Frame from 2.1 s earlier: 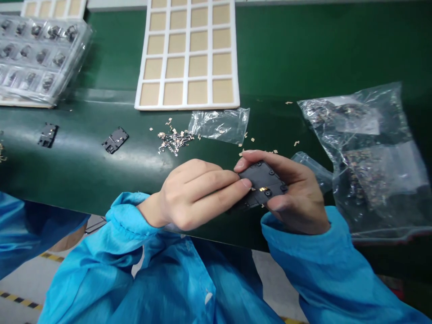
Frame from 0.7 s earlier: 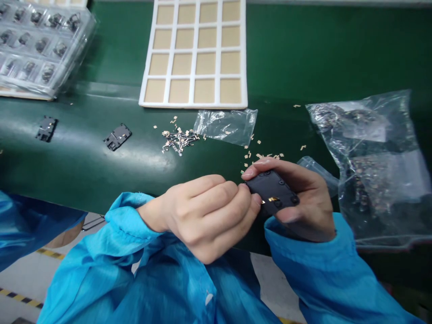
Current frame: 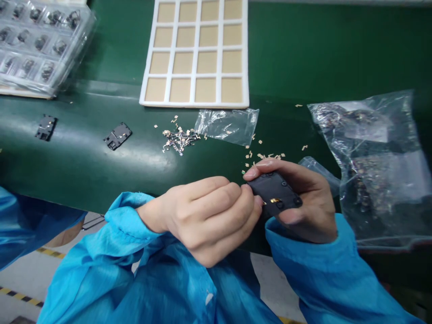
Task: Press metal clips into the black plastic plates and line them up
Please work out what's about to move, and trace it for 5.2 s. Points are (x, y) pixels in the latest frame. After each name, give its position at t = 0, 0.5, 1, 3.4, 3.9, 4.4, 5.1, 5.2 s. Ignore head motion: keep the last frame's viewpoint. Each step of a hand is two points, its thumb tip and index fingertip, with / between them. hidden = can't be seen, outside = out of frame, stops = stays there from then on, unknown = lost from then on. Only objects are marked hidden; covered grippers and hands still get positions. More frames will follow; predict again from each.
black plastic plate: (273, 193) (271, 185) (257, 172) hidden (117, 137) stops
black plastic plate: hidden hidden hidden hidden hidden (339, 167) (331, 173) (329, 171)
left hand: (242, 216)/(256, 212) (248, 205)/(258, 200) (252, 176)/(242, 174) (98, 124)/(108, 129) (176, 154)/(173, 156) (205, 170)/(201, 161) (185, 143)/(180, 141) (188, 141)/(182, 143)
right hand: (282, 215)/(259, 168) (275, 205)/(259, 161) (266, 182)/(257, 164) unknown

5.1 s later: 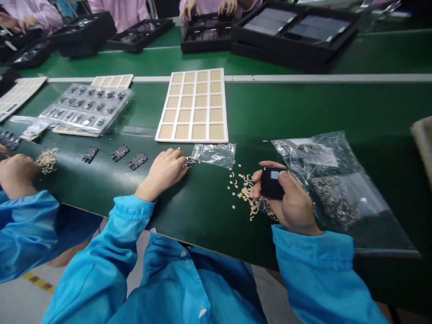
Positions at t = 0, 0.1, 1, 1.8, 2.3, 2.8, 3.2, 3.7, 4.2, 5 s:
black plastic plate: (273, 183) (271, 182) (260, 183) (238, 194) (226, 199) (228, 196) (230, 200) (240, 194) (251, 188) (248, 190)
small metal clip: hidden hidden hidden (206, 192) (210, 191) (213, 187) (214, 187) (223, 184) (227, 182) (224, 187)
left hand: (186, 166)/(182, 164) (188, 165)/(184, 166) (177, 164)/(179, 166) (199, 192)/(202, 195) (210, 190)/(208, 195) (211, 191)/(212, 189) (210, 191)/(214, 189) (214, 186)/(227, 174) (218, 192)/(223, 193) (220, 195)/(226, 188)
right hand: (278, 169)/(260, 166) (275, 169)/(259, 166) (265, 174)/(251, 168) (210, 191)/(209, 195) (211, 194)/(209, 197) (215, 189)/(211, 192) (217, 190)/(213, 195) (228, 186)/(224, 190) (230, 182)/(229, 183) (228, 184)/(227, 188)

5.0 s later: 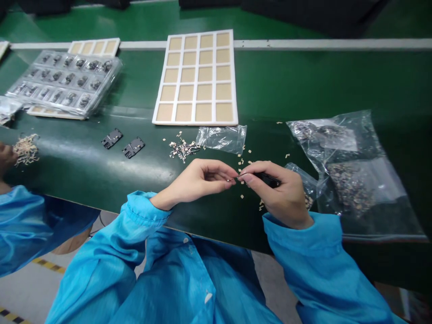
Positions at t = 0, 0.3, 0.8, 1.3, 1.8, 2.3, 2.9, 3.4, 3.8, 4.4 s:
black plastic plate: (267, 180) hidden hidden hidden hidden (271, 176) (251, 171) (240, 175) stops
small metal clip: (237, 176) (232, 182) (235, 175) (236, 178) (228, 167) (231, 171) hidden hidden hidden hidden
left hand: (232, 187)/(239, 178) (232, 186)/(232, 185) (232, 181)/(237, 178) (227, 182)/(238, 184) (223, 170)/(228, 170) (232, 170)/(231, 173) (240, 183)/(229, 181) (242, 183)/(228, 182) (237, 184)/(228, 187) (235, 184)/(228, 188)
right hand: (242, 173)/(241, 178) (236, 180)/(234, 185) (239, 176)/(239, 180) (239, 178)/(234, 181) (273, 160)/(264, 159) (269, 153)/(247, 154) (254, 161)/(262, 159) (236, 175)/(236, 170) (243, 173)/(235, 170) (239, 178)/(230, 175)

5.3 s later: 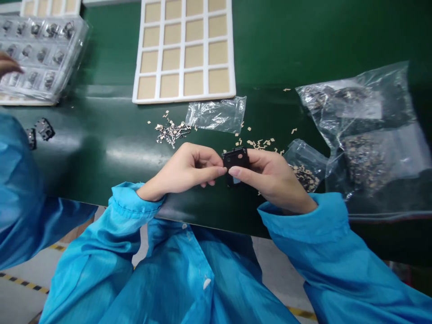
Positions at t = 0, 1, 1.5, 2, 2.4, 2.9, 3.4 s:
black plastic plate: (237, 166) (232, 162) (232, 167) (243, 172) (243, 171) (239, 166) (233, 156)
left hand: (229, 175)/(220, 177) (230, 165)/(222, 165) (221, 162)/(226, 161) (224, 190)/(233, 186) (224, 190)/(231, 186) (225, 185)/(231, 176) (226, 167)/(225, 147)
right hand: (221, 171)/(226, 174) (270, 149)/(222, 147) (236, 180)/(225, 154) (243, 188)/(230, 154) (241, 186)/(230, 156) (236, 182)/(230, 151) (240, 157)/(232, 148)

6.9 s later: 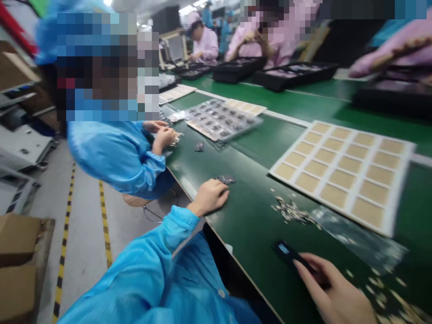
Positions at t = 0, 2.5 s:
black plastic plate: (292, 257) (283, 262)
left hand: (227, 192)/(226, 191) (177, 314)/(175, 312)
right hand: (297, 264)/(297, 260) outside

